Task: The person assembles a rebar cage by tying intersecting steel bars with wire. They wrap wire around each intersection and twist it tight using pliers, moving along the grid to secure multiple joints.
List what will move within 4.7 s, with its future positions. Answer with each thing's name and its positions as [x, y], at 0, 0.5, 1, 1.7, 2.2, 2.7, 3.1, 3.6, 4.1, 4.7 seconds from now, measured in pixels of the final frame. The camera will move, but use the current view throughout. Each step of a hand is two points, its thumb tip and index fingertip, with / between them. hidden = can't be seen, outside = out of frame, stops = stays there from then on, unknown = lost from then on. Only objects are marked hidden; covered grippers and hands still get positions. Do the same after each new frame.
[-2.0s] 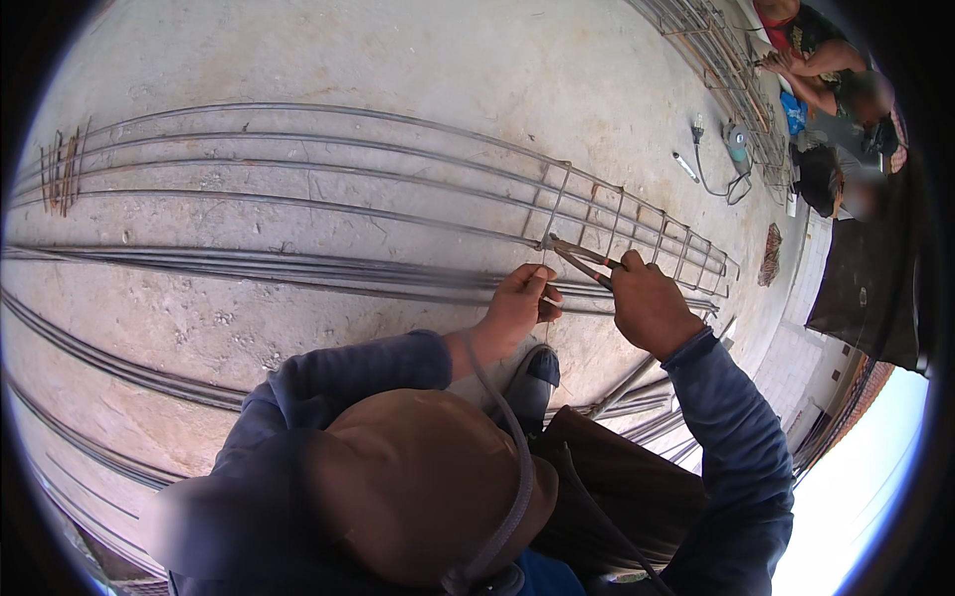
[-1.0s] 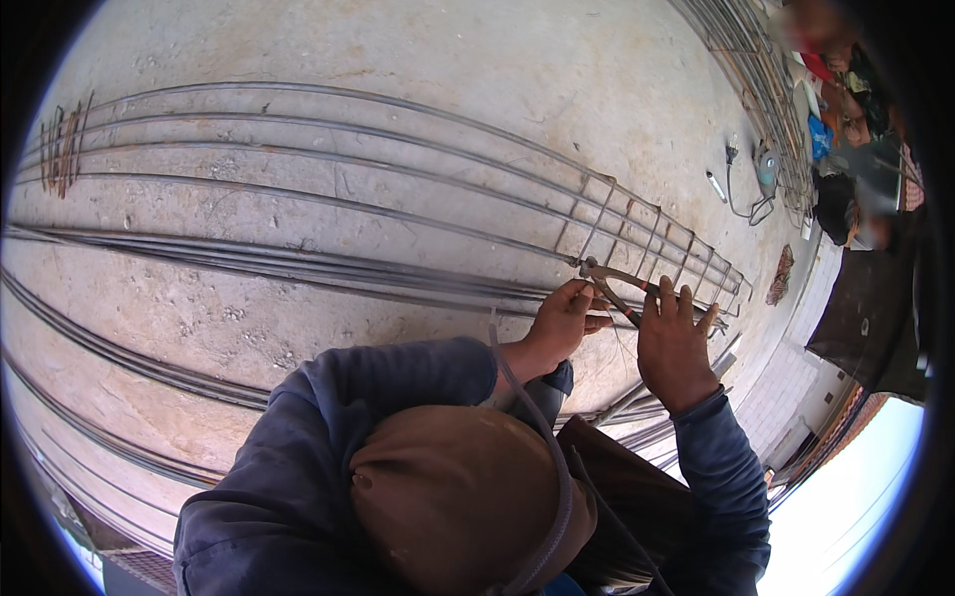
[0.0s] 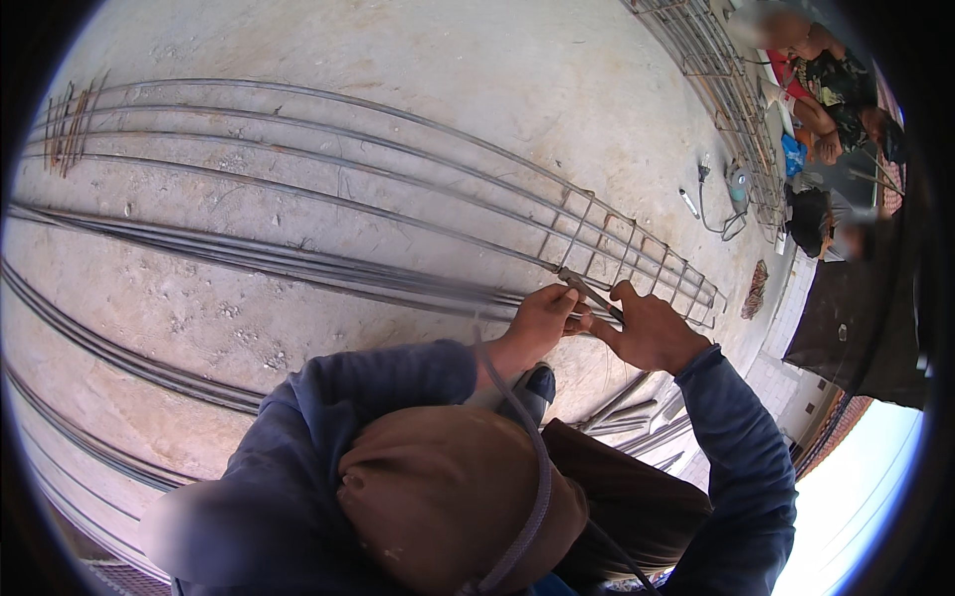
steel tying pliers: [592, 297] [554, 316] [572, 331] [558, 326] [535, 330] [539, 337] [536, 338] [547, 334] stops
thin tie wire: [575, 292] [553, 298] hidden hidden hidden hidden hidden hidden hidden [551, 300]
left hand: [576, 290]/[585, 300] [559, 302]/[554, 309] [598, 299]/[597, 325] [583, 300]/[580, 326] [573, 311]/[570, 333] [576, 292]/[556, 321] [574, 305]/[564, 326] [585, 297]/[559, 320] [587, 297]/[563, 316] [558, 302]/[564, 313]
right hand: [595, 332]/[621, 310] [548, 346]/[554, 342] [572, 363]/[578, 343] [562, 372]/[588, 348] [540, 360]/[540, 364] [552, 378]/[562, 373] [536, 369]/[552, 369] [528, 375]/[537, 389] [528, 380]/[537, 385] [546, 375]/[549, 367]

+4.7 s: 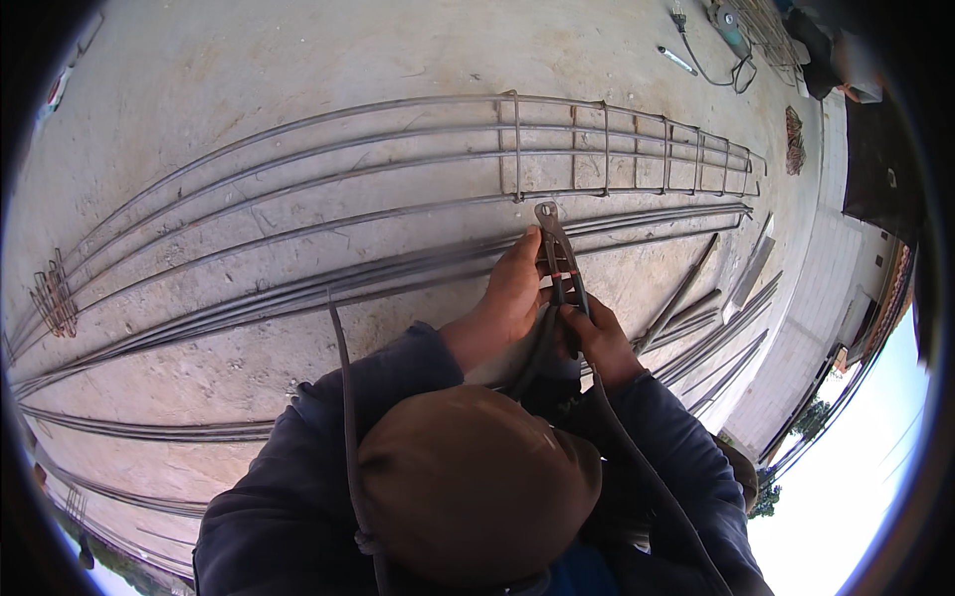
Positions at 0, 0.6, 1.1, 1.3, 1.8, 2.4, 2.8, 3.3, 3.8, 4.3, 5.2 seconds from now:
steel tying pliers: [560, 261] [593, 266] [521, 264] [542, 258] [591, 282] stops
thin tie wire: [537, 229] [565, 247] [503, 249] [491, 258] [550, 268] [543, 207] [504, 169] [475, 108] [478, 95] [481, 83] [489, 86]
left hand: [544, 229]/[559, 237] [562, 252]/[579, 259] [508, 252]/[512, 266] [490, 258]/[493, 277] [552, 267]/[531, 274] [541, 231]/[529, 239] [489, 211]/[480, 213] [474, 141]/[478, 148] [489, 112]/[486, 113] [497, 97]/[481, 107] [505, 94]/[502, 112]
right hand: [560, 315]/[565, 302] [620, 330]/[607, 297] [539, 304]/[528, 293] [543, 309]/[525, 293] [568, 280]/[548, 262] [569, 180]/[544, 177] [555, 156]/[536, 144] [492, 102]/[485, 90] [493, 93]/[487, 82] [491, 92]/[488, 90] [496, 75]/[490, 77]

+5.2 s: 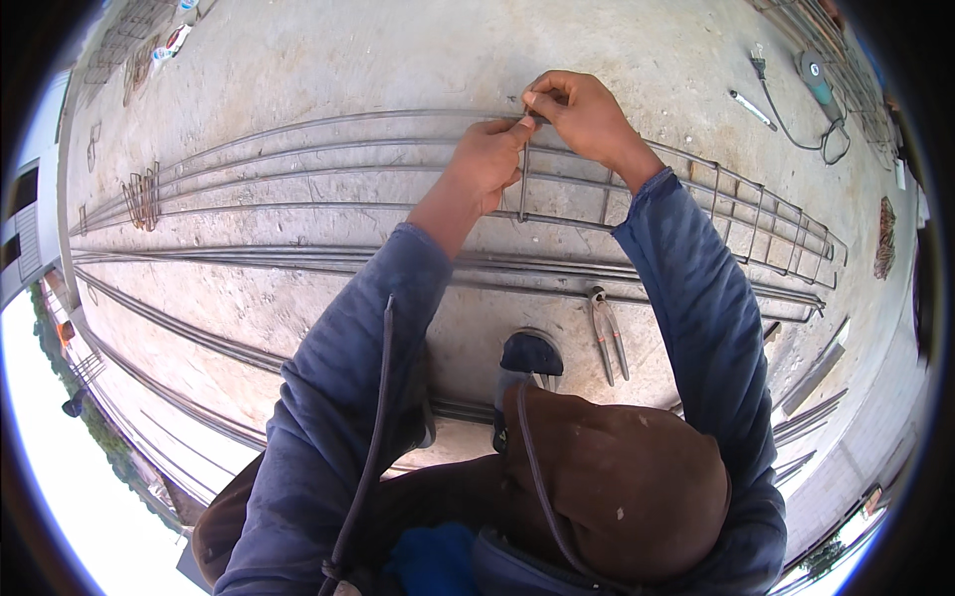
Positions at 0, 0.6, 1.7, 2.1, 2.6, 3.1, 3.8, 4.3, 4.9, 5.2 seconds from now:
thin tie wire: [524, 107] [527, 118] [520, 117] [515, 113] [522, 118] [527, 118] [522, 120] [513, 118] [527, 97] [554, 89]
left hand: [536, 116]/[539, 134] [530, 121]/[534, 138] [520, 110]/[500, 132] [518, 109]/[499, 132] [521, 112]/[497, 137] [525, 112]/[507, 137] [519, 117]/[506, 136] [485, 105]/[484, 113] [541, 71]/[537, 67] [551, 79]/[572, 55]
right hand: [528, 97]/[529, 100] [539, 122]/[543, 123] [528, 130]/[525, 145] [524, 125]/[518, 134] [536, 141]/[532, 130] [551, 117]/[535, 112] [542, 132]/[525, 112] [515, 134]/[516, 119] [553, 126]/[538, 103] [562, 115]/[548, 106]

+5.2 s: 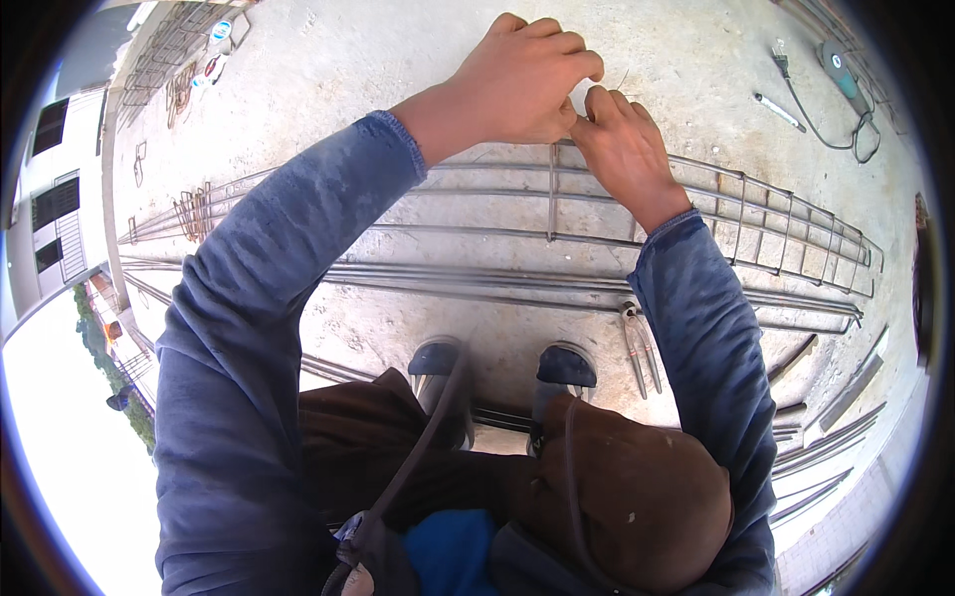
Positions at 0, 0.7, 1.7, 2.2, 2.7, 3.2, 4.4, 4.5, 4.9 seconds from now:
steel tying pliers: [639, 343] [639, 343] [639, 343] [639, 343] [664, 347] [649, 109] [621, 71] [624, 72] [626, 79]
thin tie wire: [579, 112] [567, 137] [571, 133] [589, 121] [563, 124] [576, 128] hidden hidden hidden
left hand: [574, 103]/[592, 78] [543, 132]/[548, 129] [544, 112]/[542, 102] [582, 128]/[578, 127] [564, 118]/[572, 127] [571, 117]/[579, 127] [648, 109]/[633, 100] [659, 85]/[632, 98] [668, 105]/[642, 116]
right hand: [590, 136]/[576, 127] [602, 148]/[590, 146] [601, 142]/[608, 145] [653, 356]/[675, 346] [654, 379]/[664, 372] [694, 106]/[698, 101] [660, 68]/[641, 47] [660, 63]/[639, 43] [659, 26]/[628, 20]

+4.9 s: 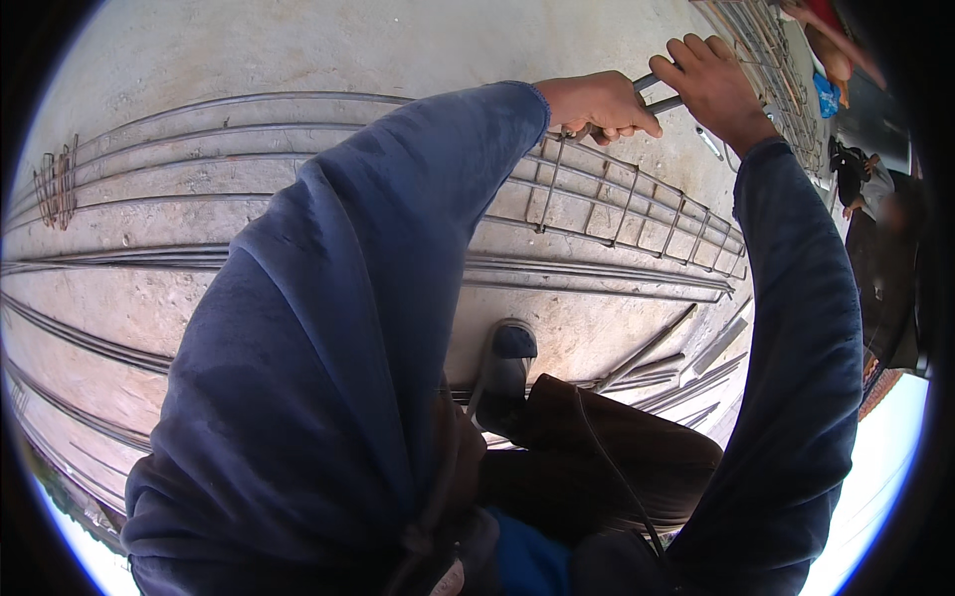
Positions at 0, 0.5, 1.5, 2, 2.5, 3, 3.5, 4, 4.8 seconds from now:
steel tying pliers: [634, 101] [630, 92] [633, 125] [637, 131] [590, 240] [595, 304] stops
thin tie wire: hidden hidden hidden [601, 118] [597, 212] [573, 265] [539, 298] [536, 301] [521, 302]
left hand: [664, 136]/[635, 135] [638, 121]/[624, 116] [663, 178]/[665, 148] [597, 141]/[615, 118] [600, 222]/[585, 216] [571, 275]/[552, 272] [528, 310]/[514, 300] [522, 304]/[506, 300] [511, 309]/[499, 302]
right hand: [682, 73]/[661, 57] [654, 72]/[648, 57] [690, 171]/[695, 149] [697, 170]/[682, 133] [642, 291]/[646, 285] [612, 328]/[626, 313] [554, 311]/[552, 308] [556, 314]/[551, 312] [539, 317]/[530, 308]

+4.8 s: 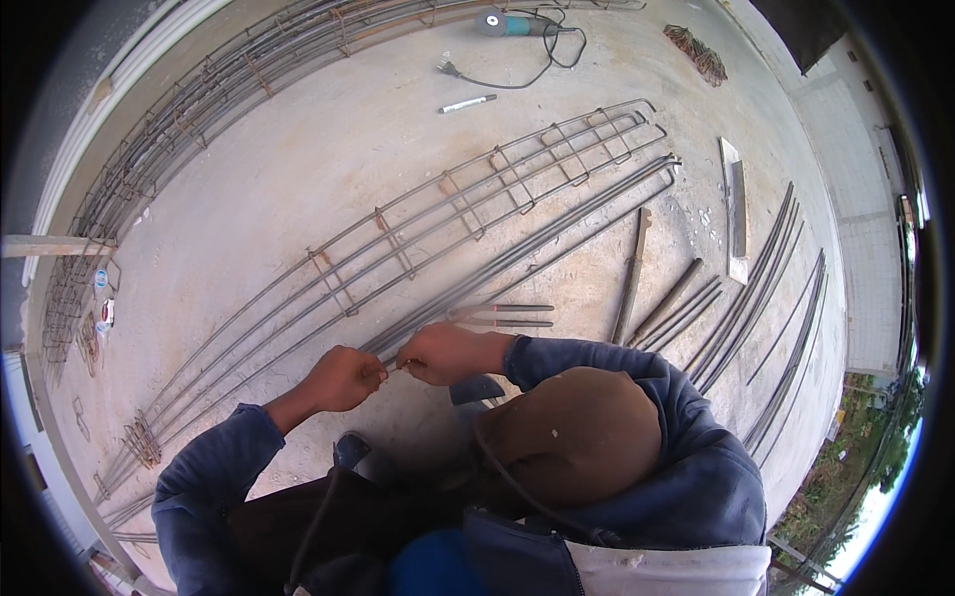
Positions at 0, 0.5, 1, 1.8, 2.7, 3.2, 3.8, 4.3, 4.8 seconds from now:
thin tie wire: [391, 368] [378, 358] [324, 325] [385, 259] [347, 273] [330, 268] stops
rectangular steel stirrup: hidden hidden hidden [146, 433] [164, 424] [192, 405] [259, 348] [271, 334] [289, 325]
left hand: [382, 378]/[380, 379] [372, 370]/[371, 369] [303, 342]/[295, 335] [170, 443]/[172, 448] [158, 413]/[165, 417] [182, 392]/[193, 397] [254, 337]/[267, 347] [265, 322]/[279, 332] [284, 311]/[298, 322]
right hand: [413, 369]/[408, 367] [397, 357]/[390, 356] [363, 316]/[360, 314] [384, 254]/[386, 260] [350, 262]/[350, 269] [329, 269]/[330, 274] [328, 274]/[331, 280] stops

